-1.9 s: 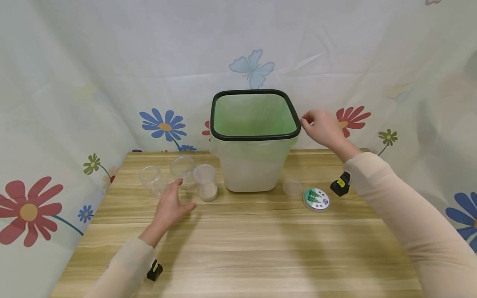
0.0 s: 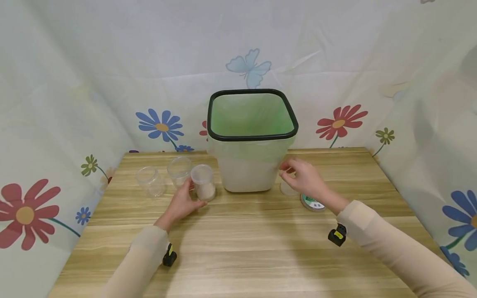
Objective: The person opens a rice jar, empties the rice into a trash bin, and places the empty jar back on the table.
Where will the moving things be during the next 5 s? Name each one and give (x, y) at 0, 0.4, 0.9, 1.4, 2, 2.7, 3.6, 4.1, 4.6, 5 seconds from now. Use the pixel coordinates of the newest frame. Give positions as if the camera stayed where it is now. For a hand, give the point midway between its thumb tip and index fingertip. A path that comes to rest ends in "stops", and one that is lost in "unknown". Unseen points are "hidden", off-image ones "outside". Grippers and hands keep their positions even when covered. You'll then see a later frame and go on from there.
narrow lidded rice jar: (203, 182) (203, 182) (204, 182) (204, 182) (205, 186) (219, 193) (233, 198) stops
left hand: (206, 188) (209, 188) (210, 187) (209, 188) (209, 193) (218, 198) (228, 199) (230, 199) (231, 200) (233, 197)
right hand: (283, 172) (276, 178) (269, 181) (264, 182) (262, 182) (254, 186) (244, 192) (246, 193) (247, 194) (250, 192)

